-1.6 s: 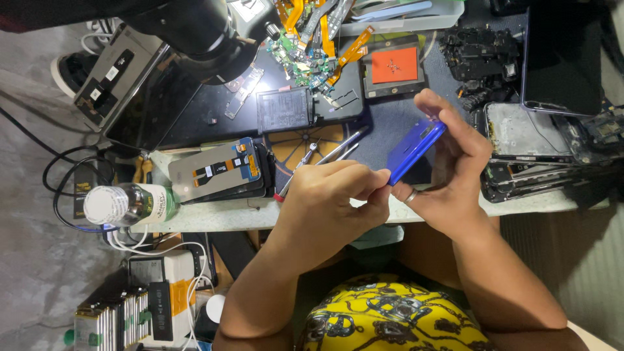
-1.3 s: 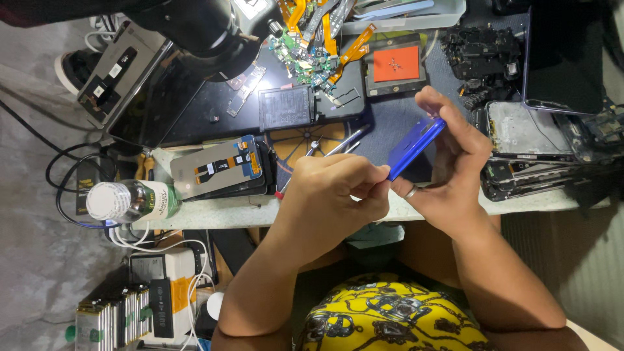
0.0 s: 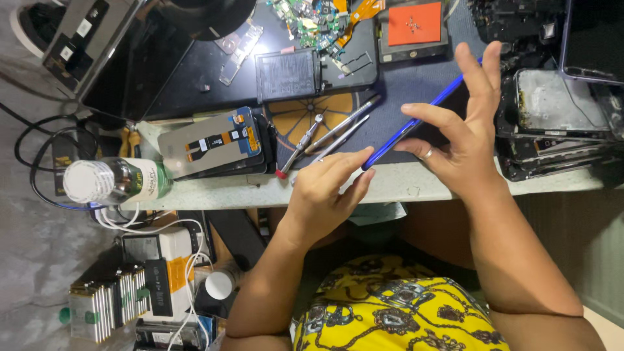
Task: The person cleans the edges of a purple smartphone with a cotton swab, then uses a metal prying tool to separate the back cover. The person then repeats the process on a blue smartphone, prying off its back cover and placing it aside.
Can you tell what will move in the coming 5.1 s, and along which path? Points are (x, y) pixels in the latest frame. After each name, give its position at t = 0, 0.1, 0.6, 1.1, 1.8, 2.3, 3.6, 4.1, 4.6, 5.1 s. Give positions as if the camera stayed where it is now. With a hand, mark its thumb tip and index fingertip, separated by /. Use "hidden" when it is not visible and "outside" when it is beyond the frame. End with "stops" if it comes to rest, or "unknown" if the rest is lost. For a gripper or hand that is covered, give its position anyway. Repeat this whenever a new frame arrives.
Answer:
smartphone body: (421, 115) (424, 116) (427, 109) (433, 106) (441, 108) (436, 75) (458, 91) (459, 94) (459, 101) (456, 104)
blue phone back cover: (421, 114) (424, 114) (427, 107) (434, 104) (441, 106) (428, 71) (456, 88) (457, 92) (458, 100) (455, 103)
left hand: (370, 172)/(370, 151) (374, 170)/(373, 151) (379, 154)/(370, 156) (387, 148)/(371, 153) (396, 153)/(403, 135) (406, 138)/(405, 117) (433, 146)/(436, 115) (430, 150)/(436, 112) (447, 149)/(441, 122) (303, 145)/(315, 140)
right hand: (394, 146)/(407, 109) (396, 147)/(407, 110) (388, 142)/(397, 100) (390, 141)/(398, 101) (396, 146)/(507, 39) (402, 127)/(467, 27) (448, 120)/(479, 23) (441, 126)/(481, 22) (457, 130)/(478, 37) (427, 143)/(534, 18)

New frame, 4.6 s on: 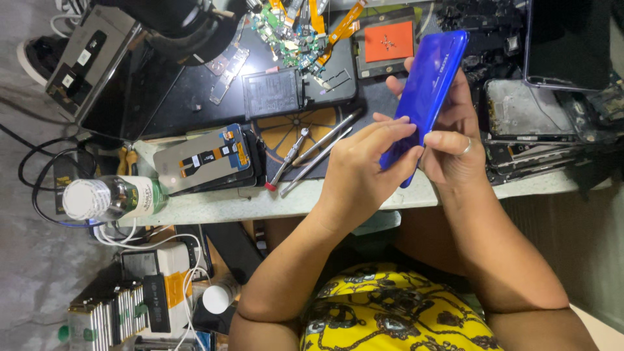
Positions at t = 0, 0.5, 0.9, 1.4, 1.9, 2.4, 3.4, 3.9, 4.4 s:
smartphone body: (425, 107) (420, 110) (401, 131) (399, 137) (396, 138) (387, 139) (384, 146) stops
blue phone back cover: (424, 106) (419, 109) (401, 131) (399, 137) (396, 138) (387, 137) (384, 145) stops
metal prying tool with ribbed handle: (327, 138) (327, 138) (327, 138) (321, 135) (325, 122) (290, 204) (312, 215) (322, 219) (322, 221)
left hand: (418, 152)/(410, 127) (285, 156)/(296, 151) (293, 175)/(287, 179) (292, 164)/(294, 147) (304, 152)/(301, 141) (341, 178)/(324, 169) (360, 186)/(337, 183) (369, 187)/(347, 185) (367, 187)/(344, 185)
right hand: (425, 134)/(437, 48) (396, 148)/(481, 30) (402, 129)/(447, 85) (433, 127)/(442, 107) (398, 139)/(435, 104) (400, 132)/(430, 108) (389, 167)/(426, 130) (387, 172)/(426, 130) (389, 173)/(427, 129)

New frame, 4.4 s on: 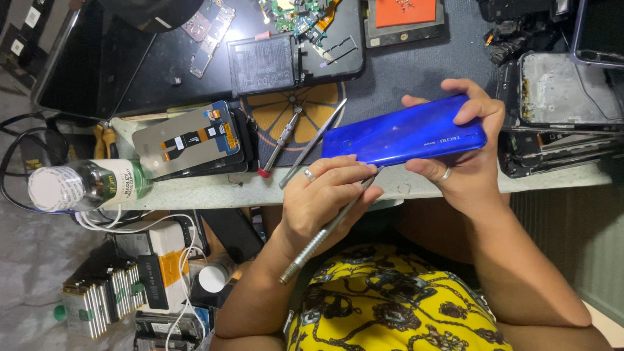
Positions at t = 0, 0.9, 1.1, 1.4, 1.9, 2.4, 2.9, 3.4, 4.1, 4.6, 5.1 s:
smartphone body: (405, 135) (406, 133) (406, 135) (405, 135) (404, 135) (406, 134) (406, 136) (403, 135) (405, 135) (399, 142) (390, 140)
blue phone back cover: (405, 134) (406, 133) (406, 134) (405, 134) (404, 133) (406, 132) (406, 135) (403, 133) (405, 132) (392, 135) (382, 134)
metal prying tool with ribbed handle: (330, 225) (335, 235) (340, 239) (341, 240) (343, 241) (346, 235) (336, 225) (334, 224) (310, 178) (317, 165) (320, 169)
left hand: (383, 188)/(357, 186) (381, 190)/(357, 192) (382, 189)/(358, 192) (382, 190)/(359, 195) (382, 183)/(359, 191) (388, 175)/(364, 178) (387, 177)/(360, 177) (383, 177)/(357, 179) (372, 160)/(345, 150) (378, 153)/(351, 148) (381, 159)/(354, 154)
right hand: (407, 168)/(457, 118) (410, 164)/(460, 117) (409, 164)/(459, 118) (409, 165)/(458, 120) (410, 157)/(458, 118) (411, 155)/(460, 121) (406, 162)/(459, 121) (403, 160)/(457, 124) (404, 156)/(455, 123) (402, 155)/(410, 131) (388, 151)/(388, 140)

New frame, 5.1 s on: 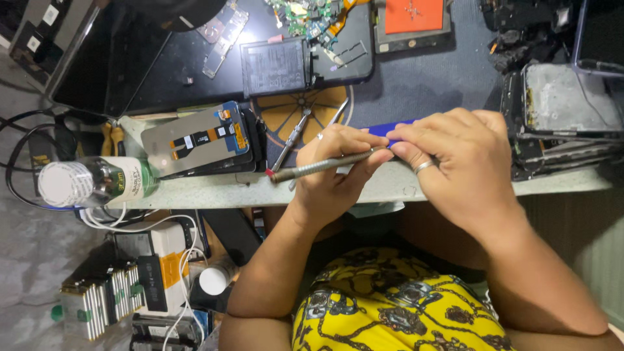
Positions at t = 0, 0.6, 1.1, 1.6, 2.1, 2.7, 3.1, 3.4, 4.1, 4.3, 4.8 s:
smartphone body: (400, 136) (397, 144) (390, 143) (388, 141) (389, 140) (389, 140) (395, 142) (395, 144) (394, 144) (406, 142) (421, 143)
blue phone back cover: (392, 130) (387, 137) (382, 137) (380, 136) (383, 134) (382, 133) (387, 135) (387, 135) (386, 141) (398, 136) (419, 132)
metal prying tool with ribbed handle: (329, 164) (292, 198) (323, 228) (344, 234) (349, 229) (331, 228) (300, 217) (250, 218) (359, 177) (357, 174) (351, 171)
left hand: (390, 155)/(365, 149) (355, 179)/(337, 168) (363, 188)/(340, 186) (367, 178)/(346, 188) (367, 173)/(351, 190) (358, 171)/(339, 183) (345, 175)/(323, 175) (307, 189)/(285, 181) (352, 167)/(352, 139) (357, 170)/(358, 144) (358, 162)/(353, 149)
right hand: (397, 147)/(398, 136) (395, 148)/(396, 135) (395, 140)/(397, 133) (396, 138)/(399, 135) (395, 136)/(400, 137) (396, 138)/(401, 136) (399, 142)/(402, 136) (399, 141)/(401, 137) (397, 149)/(399, 136) (394, 154)/(397, 139) (412, 170)/(498, 123)

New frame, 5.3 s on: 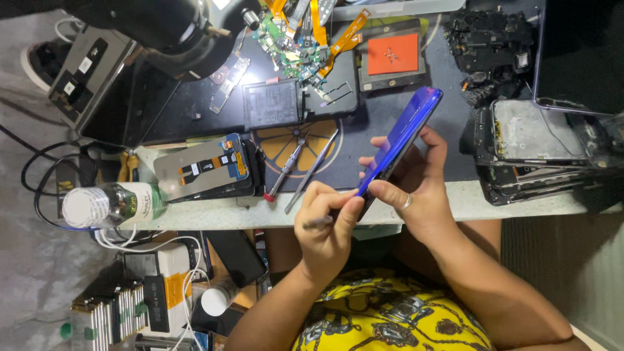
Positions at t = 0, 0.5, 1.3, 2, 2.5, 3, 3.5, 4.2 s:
smartphone body: (401, 144) (394, 151) (398, 158) (392, 163) (391, 163) (403, 148) (388, 162) (411, 158)
blue phone back cover: (398, 139) (392, 147) (396, 154) (392, 157) (394, 157) (404, 142) (385, 155) (408, 154)
metal prying tool with ribbed handle: (320, 222) (276, 204) (369, 244) (385, 261) (396, 284) (389, 276) (278, 246) (302, 160)
left hand: (359, 201)/(354, 196) (312, 202)/(332, 183) (397, 207)/(393, 198) (405, 208)/(402, 201) (417, 207)/(406, 206) (407, 194)/(400, 187) (335, 194)/(326, 192) (291, 187)/(292, 170)
right hand: (373, 188)/(411, 129) (360, 190)/(421, 125) (364, 178)/(446, 122) (371, 170)/(445, 128) (377, 164)/(442, 131) (371, 168)/(430, 129) (356, 194)/(438, 118) (394, 196)/(453, 99)

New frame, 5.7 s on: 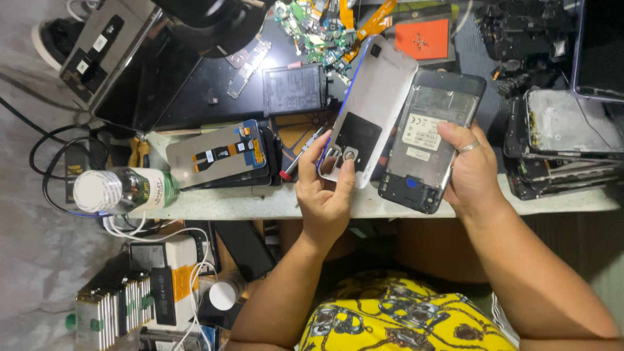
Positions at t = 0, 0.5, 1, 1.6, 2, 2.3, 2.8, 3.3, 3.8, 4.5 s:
smartphone body: (431, 141) (428, 148) (419, 163) (430, 142) (411, 156) (416, 152) (407, 133) stops
blue phone back cover: (370, 110) (359, 107) (348, 105) (351, 107) (376, 126) (375, 130) (398, 167) (476, 113) (604, 69) (537, 61)
left hand: (349, 165)/(327, 135) (338, 162)/(316, 144) (331, 160)/(308, 142) (330, 161)/(308, 142) (327, 165)/(321, 141) (324, 169)/(326, 144) (317, 180)/(356, 159) (340, 172)/(362, 164) (355, 174)/(367, 169) (417, 290)/(436, 273)
right hand: (443, 126)/(418, 105) (418, 127)/(475, 81) (440, 193)/(459, 117) (461, 167)/(465, 127) (427, 175)/(444, 141) (414, 179)/(438, 142) (422, 206)/(423, 149) (530, 151)/(459, 138) (581, 120)/outside (512, 128)/(574, 85)

